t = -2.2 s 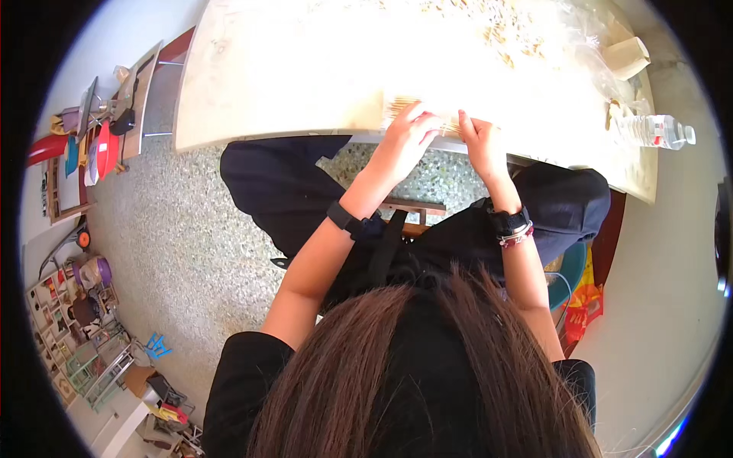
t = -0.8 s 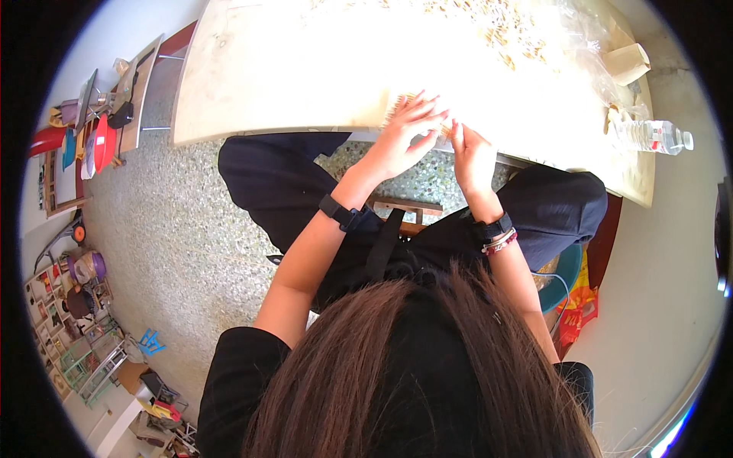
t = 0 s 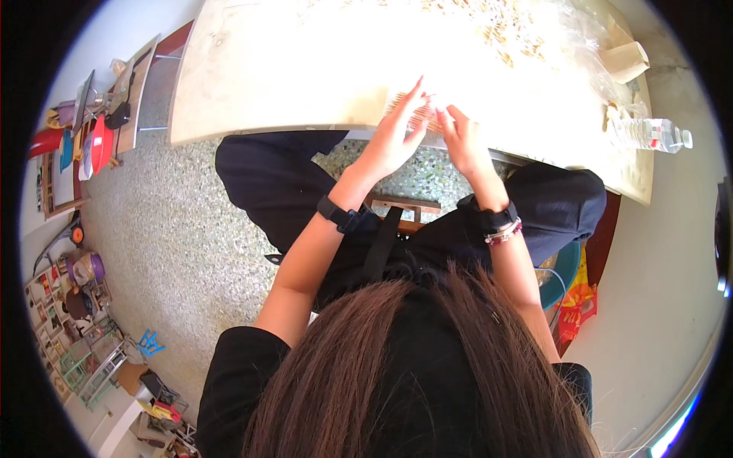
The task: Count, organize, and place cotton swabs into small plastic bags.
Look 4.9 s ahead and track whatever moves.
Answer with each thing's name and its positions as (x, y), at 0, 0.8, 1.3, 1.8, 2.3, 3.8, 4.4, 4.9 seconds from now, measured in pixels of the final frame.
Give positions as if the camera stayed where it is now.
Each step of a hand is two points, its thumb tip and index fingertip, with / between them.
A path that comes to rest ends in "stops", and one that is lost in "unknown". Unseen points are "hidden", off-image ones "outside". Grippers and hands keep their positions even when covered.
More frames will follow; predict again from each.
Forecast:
left hand: (425, 125)/(426, 82) (419, 109)/(416, 86) (417, 109)/(414, 85) (417, 111)/(412, 84) (417, 108)/(412, 82) (418, 111)/(382, 68) (391, 95)/(377, 70) (391, 94)/(379, 71)
right hand: (439, 110)/(442, 119) (442, 129)/(447, 133) (430, 125)/(434, 134) (429, 134)/(431, 134) (426, 131)/(428, 131) (428, 123)/(432, 131) stops

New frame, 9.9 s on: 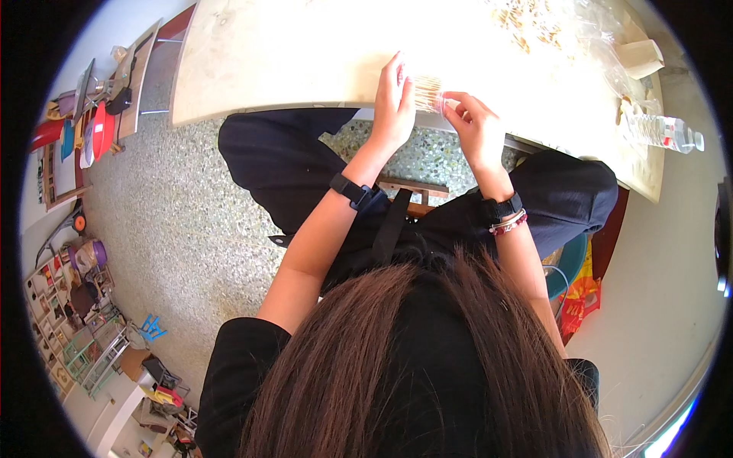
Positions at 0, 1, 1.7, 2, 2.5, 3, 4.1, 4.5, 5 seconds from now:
left hand: (411, 77)/(402, 54) (418, 83)/(425, 66) (405, 96)/(415, 60) (405, 96)/(416, 60) (409, 96)/(421, 61) (408, 97)/(427, 68) (408, 95)/(426, 64) (409, 95)/(424, 63) (425, 94)/(432, 69)
right hand: (443, 107)/(446, 97) (455, 114)/(457, 104) (436, 110)/(444, 109) (440, 113)/(442, 116) (436, 105)/(438, 107) (449, 108)/(447, 113) (451, 106)/(445, 115) (464, 110)/(460, 112) (443, 110)/(447, 112)

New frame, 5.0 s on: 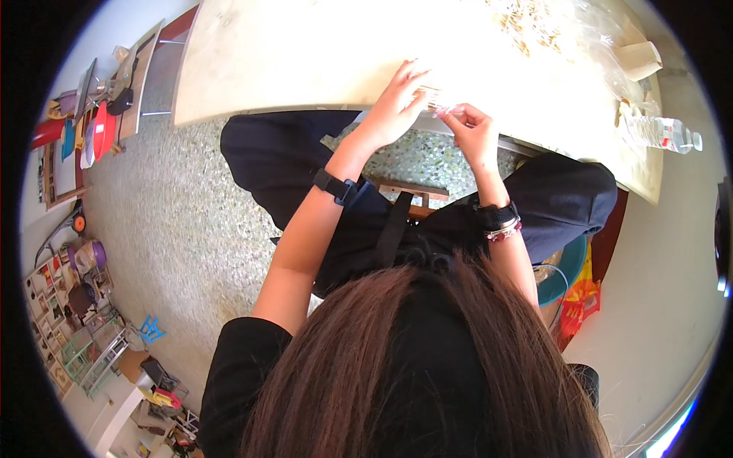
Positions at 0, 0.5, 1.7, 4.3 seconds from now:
left hand: (426, 98)/(433, 73) (444, 85)/(437, 57) (469, 102)/(468, 82) outside
right hand: (444, 114)/(447, 116) (456, 114)/(449, 115) (414, 60)/(416, 59) unknown

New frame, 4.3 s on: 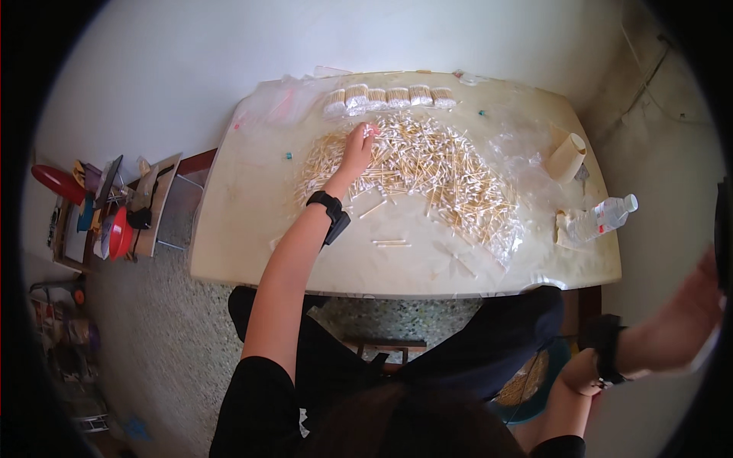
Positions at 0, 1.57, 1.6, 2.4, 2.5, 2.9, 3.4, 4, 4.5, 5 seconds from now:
bunch of loose cotton swabs: (371, 131) (400, 222) (395, 223) (401, 232) (396, 231) (409, 238) (406, 245) (411, 258) (402, 250) (406, 253)
left hand: (392, 127)/(395, 127) (380, 209)/(389, 207) (376, 209)/(385, 207) (384, 218)/(391, 215) (377, 217)/(383, 215) (397, 223)/(399, 221) (405, 232)/(399, 217) (411, 255)/(411, 243) (399, 261)/(398, 243) (408, 280)/(404, 251)
right hand: (704, 293)/(707, 268) (453, 205)/(445, 203) (459, 202)/(452, 202) (408, 233)/(412, 220) (425, 228)/(424, 215) (435, 219)/(432, 211) (416, 236)/(422, 263) (417, 248)/(423, 257) (414, 278)/(413, 251) (416, 280)/(412, 252)

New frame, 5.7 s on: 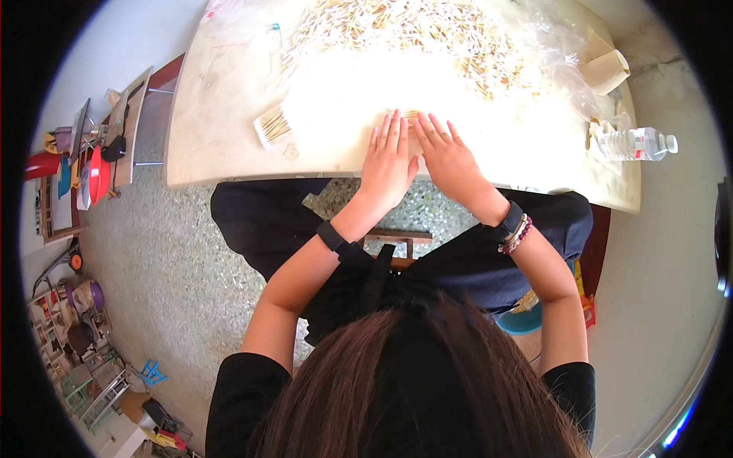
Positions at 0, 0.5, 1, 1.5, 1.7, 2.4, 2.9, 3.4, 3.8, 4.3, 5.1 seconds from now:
bunch of loose cotton swabs: (411, 121) (412, 115) (410, 116) (412, 105) (408, 109) (410, 103) (411, 107) (411, 105) (411, 106) (413, 106) (406, 109)
left hand: (415, 156)/(403, 119) (418, 129)/(403, 93) (417, 129)/(405, 92) (418, 107)/(407, 71) (404, 95)/(407, 69) (406, 97)/(403, 69) (408, 112)/(398, 83) (407, 99)/(399, 69) (400, 107)/(402, 89) (366, 85)/(374, 74) (387, 90)/(390, 72)
right hand: (427, 154)/(418, 122) (420, 131)/(420, 96) (413, 139)/(416, 98) (408, 133)/(418, 78) (406, 129)/(416, 77) (403, 124)/(415, 73) (411, 131)/(412, 86) (407, 118)/(412, 77) (420, 117)/(419, 85) (445, 79)/(440, 64) (430, 83)/(427, 69)

